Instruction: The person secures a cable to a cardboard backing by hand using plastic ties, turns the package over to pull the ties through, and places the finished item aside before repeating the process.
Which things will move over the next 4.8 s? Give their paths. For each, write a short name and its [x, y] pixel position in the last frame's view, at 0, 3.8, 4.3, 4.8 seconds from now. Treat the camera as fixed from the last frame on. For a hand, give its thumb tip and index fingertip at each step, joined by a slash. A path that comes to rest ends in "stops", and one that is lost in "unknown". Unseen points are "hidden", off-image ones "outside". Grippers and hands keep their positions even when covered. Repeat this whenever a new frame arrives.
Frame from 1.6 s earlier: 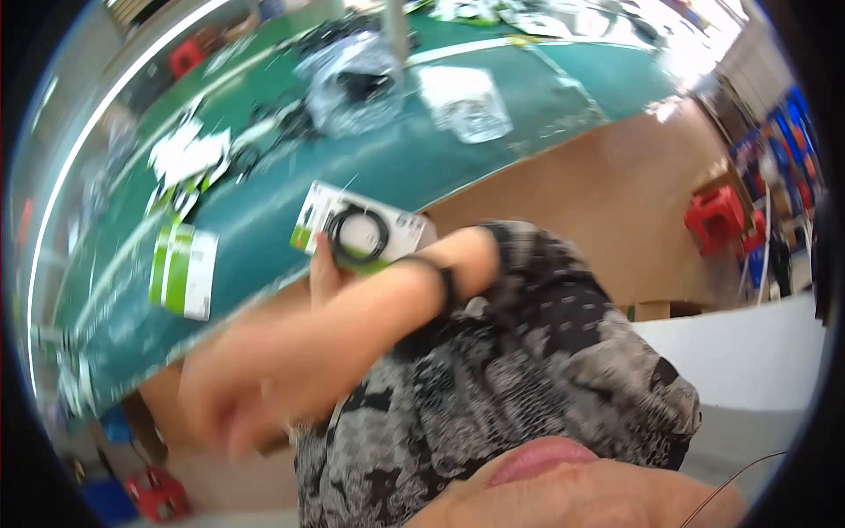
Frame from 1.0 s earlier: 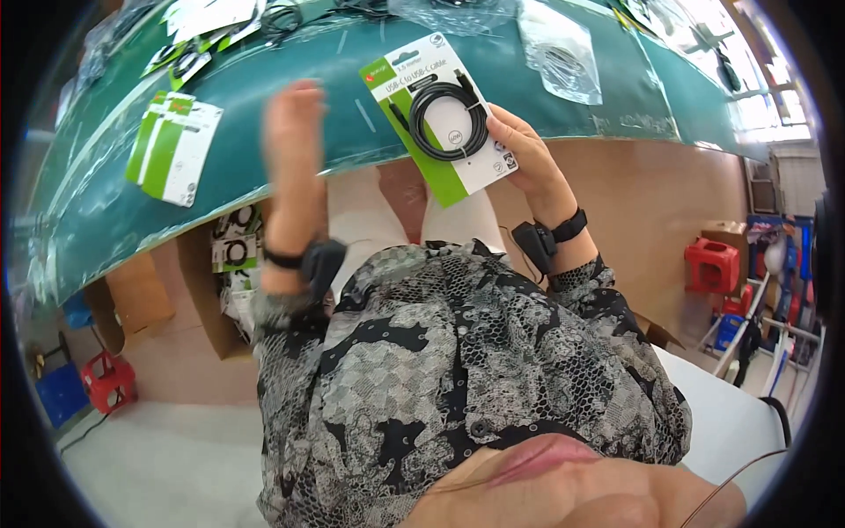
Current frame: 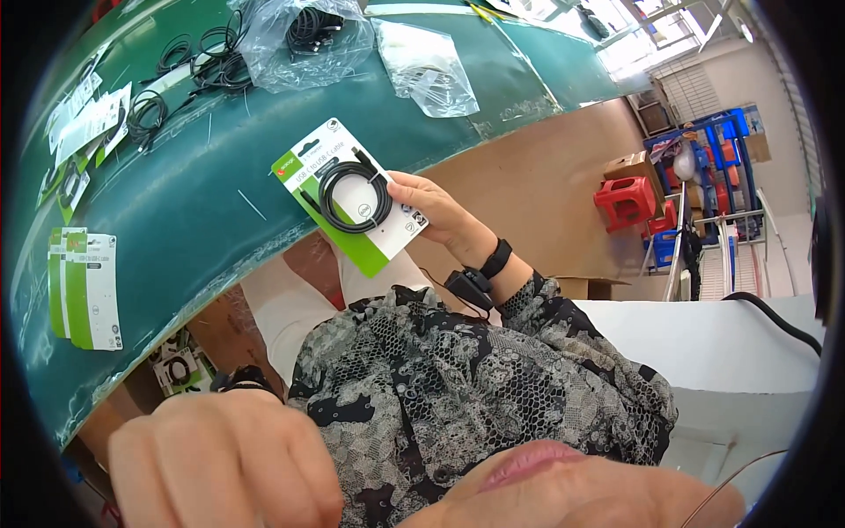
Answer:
green and white card with coiled black cable: [349, 195] [328, 208] [308, 222] [311, 216]
right hand: [392, 183]/[362, 180] [362, 201]/[328, 197] [339, 205]/[309, 206] [342, 200]/[310, 200]

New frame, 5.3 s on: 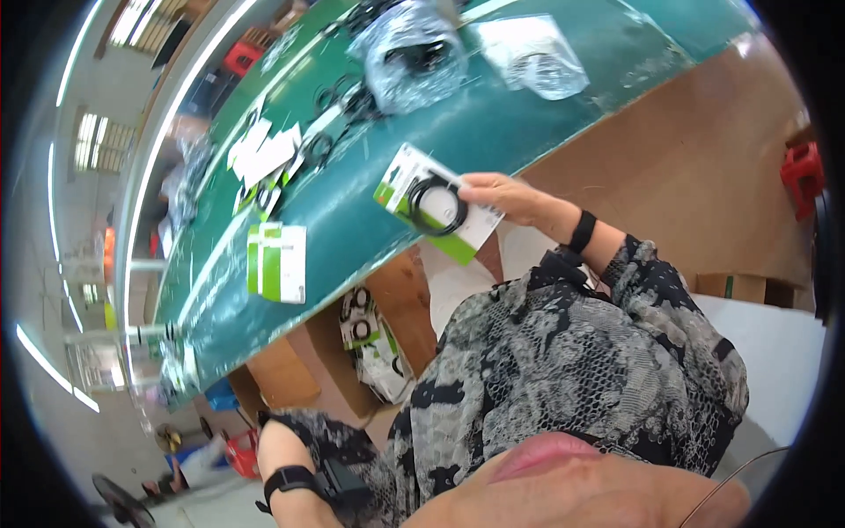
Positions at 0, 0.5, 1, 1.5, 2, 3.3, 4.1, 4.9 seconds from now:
green and white card with coiled black cable: [437, 203] [400, 186] [399, 180] [409, 185] [409, 186] [427, 180] [423, 184] [425, 171]
left hand: outside [360, 224]/[385, 202] [369, 192]/[388, 174] [410, 196]/[404, 186] [405, 200]/[394, 188] [409, 198]/[420, 184] [396, 198]/[404, 182] [411, 189]/[421, 174]
right hand: [461, 192]/[445, 190] [433, 169]/[409, 166] [420, 196]/[407, 182] [435, 189]/[418, 185] [455, 161]/[445, 129] [446, 217]/[427, 210] [470, 237]/[459, 234] [450, 226]/[440, 221]

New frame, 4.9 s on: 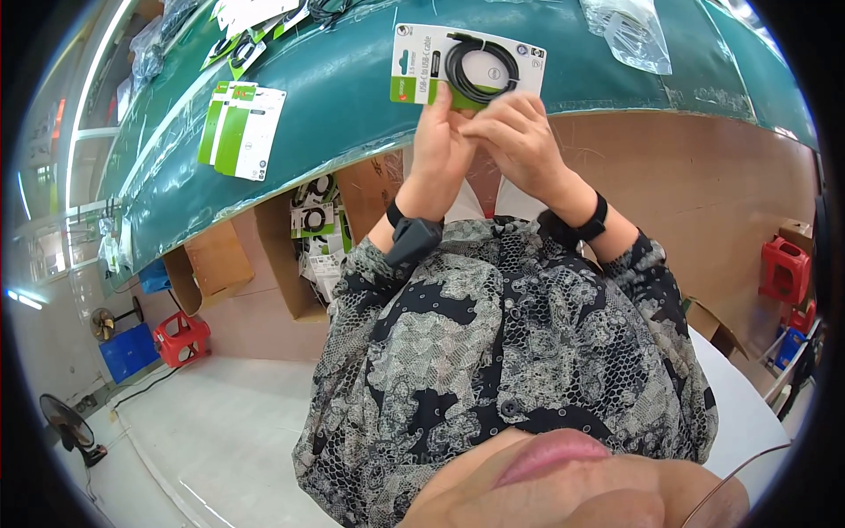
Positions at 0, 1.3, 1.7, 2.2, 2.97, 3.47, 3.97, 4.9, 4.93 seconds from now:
green and white card with coiled black cable: [467, 69] [471, 104] [465, 103] [466, 104] [470, 91] [462, 75] [464, 73] [397, 85] [400, 85]
left hand: [438, 82]/[453, 71] [462, 117]/[465, 102] [438, 107]/[457, 95] [434, 101]/[459, 92] [450, 102]/[453, 82] [458, 86]/[450, 66] [459, 82]/[452, 63] [384, 99]/[380, 84] [384, 99]/[380, 83]
right hand: [480, 140]/[473, 131] [505, 127]/[486, 121] [502, 122]/[486, 114] [492, 136]/[476, 120] [558, 66]/[557, 46] [503, 55]/[495, 35] [497, 49]/[490, 33] outside outside

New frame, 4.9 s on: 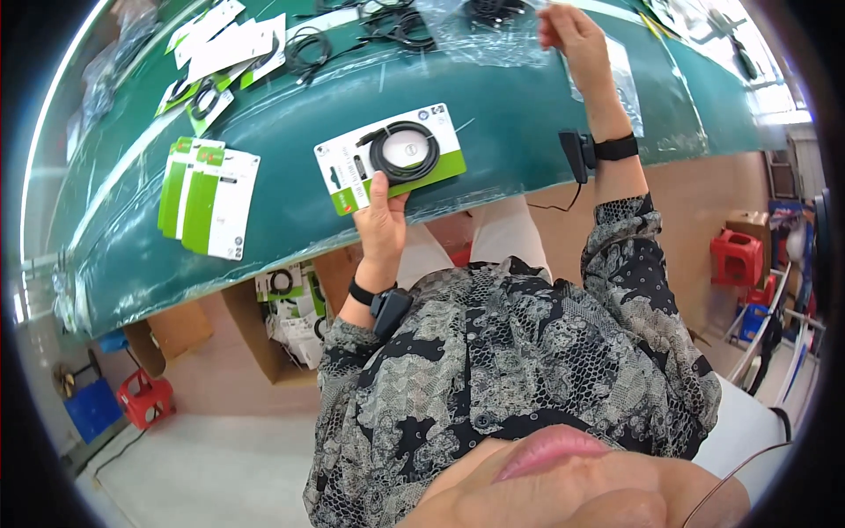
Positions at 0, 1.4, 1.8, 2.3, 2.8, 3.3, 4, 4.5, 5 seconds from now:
green and white card with coiled black cable: [391, 157] [442, 146] [462, 144] [510, 128] [513, 135] [516, 140] [506, 127] [512, 135] [494, 130]
white plastic zip tie: hidden hidden [571, 121] [531, 169] [521, 169] [519, 169] [515, 168] hidden hidden
left hand: [376, 174]/[367, 153] [425, 155]/[418, 133] [441, 151]/[439, 129] [469, 140]/[478, 128] [473, 141]/[482, 132] [475, 144]/[487, 137] [458, 140]/[482, 130] [466, 144]/[483, 132] [475, 147]/[472, 125]
right hand: [545, 13]/[535, 15] [547, 98]/[543, 71] [575, 112]/[568, 110] [547, 173]/[546, 167] [532, 172]/[536, 163] [527, 174]/[531, 165] [530, 173]/[534, 171] [521, 168]/[525, 161] [521, 169]/[526, 146]

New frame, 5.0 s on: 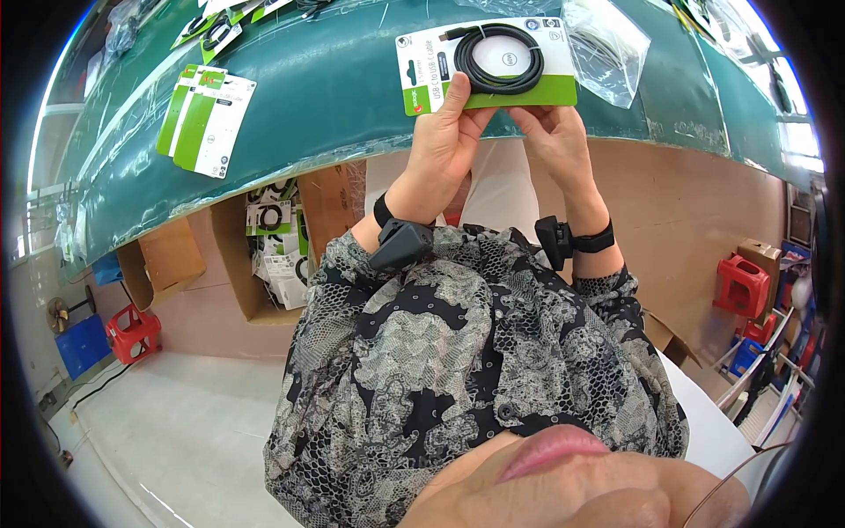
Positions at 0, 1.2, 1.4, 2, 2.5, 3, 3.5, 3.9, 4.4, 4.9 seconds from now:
green and white card with coiled black cable: [487, 63] [495, 84] [495, 83] [524, 129] [544, 151] [567, 144] [555, 113] [557, 160] [558, 161] [552, 155]
white plastic zip tie: hidden hidden [500, 138] [532, 83] [567, 83] [553, 74] [537, 66] [541, 82] [545, 101] [548, 120]
left hand: [461, 73]/[465, 57] [470, 98]/[478, 81] [472, 101]/[470, 79] [506, 132]/[498, 104] [537, 160]/[539, 131] [555, 154]/[564, 125] [532, 118]/[522, 88] [546, 161]/[553, 136] [553, 170]/[566, 145] [548, 162]/[552, 138]
right hand: [515, 110]/[524, 87] [507, 132]/[508, 123] [512, 144]/[513, 139] [515, 162]/[510, 152] [524, 162]/[529, 130] [538, 141]/[535, 126] [544, 123]/[548, 92] [529, 158]/[513, 124] [530, 159]/[511, 126] [559, 140]/[525, 110]

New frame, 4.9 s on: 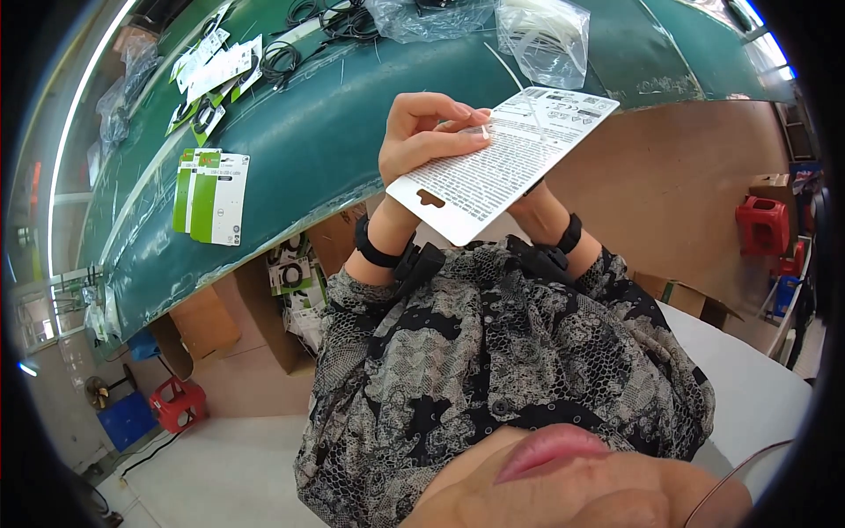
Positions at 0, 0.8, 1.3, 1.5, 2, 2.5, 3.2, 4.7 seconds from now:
green and white card with coiled black cable: [504, 156] [493, 170] [495, 182] [500, 196] [510, 209] [518, 211] [518, 213] [447, 93]
white plastic zip tie: [481, 127] [475, 121] hidden hidden hidden hidden hidden [446, 139]
left hand: [495, 164]/[487, 141] [482, 189]/[474, 155] [484, 187]/[479, 162] [490, 197]/[490, 174] [497, 214]/[503, 190] [499, 210]/[509, 191] [496, 218]/[507, 195] [428, 113]/[412, 90]
right hand: [514, 140]/[477, 123] [488, 164]/[458, 139] [468, 187]/[463, 153] [483, 194]/[468, 154] [502, 144]/[473, 143] [529, 172]/[481, 156] [537, 183]/[483, 151] [493, 153]/[479, 142]

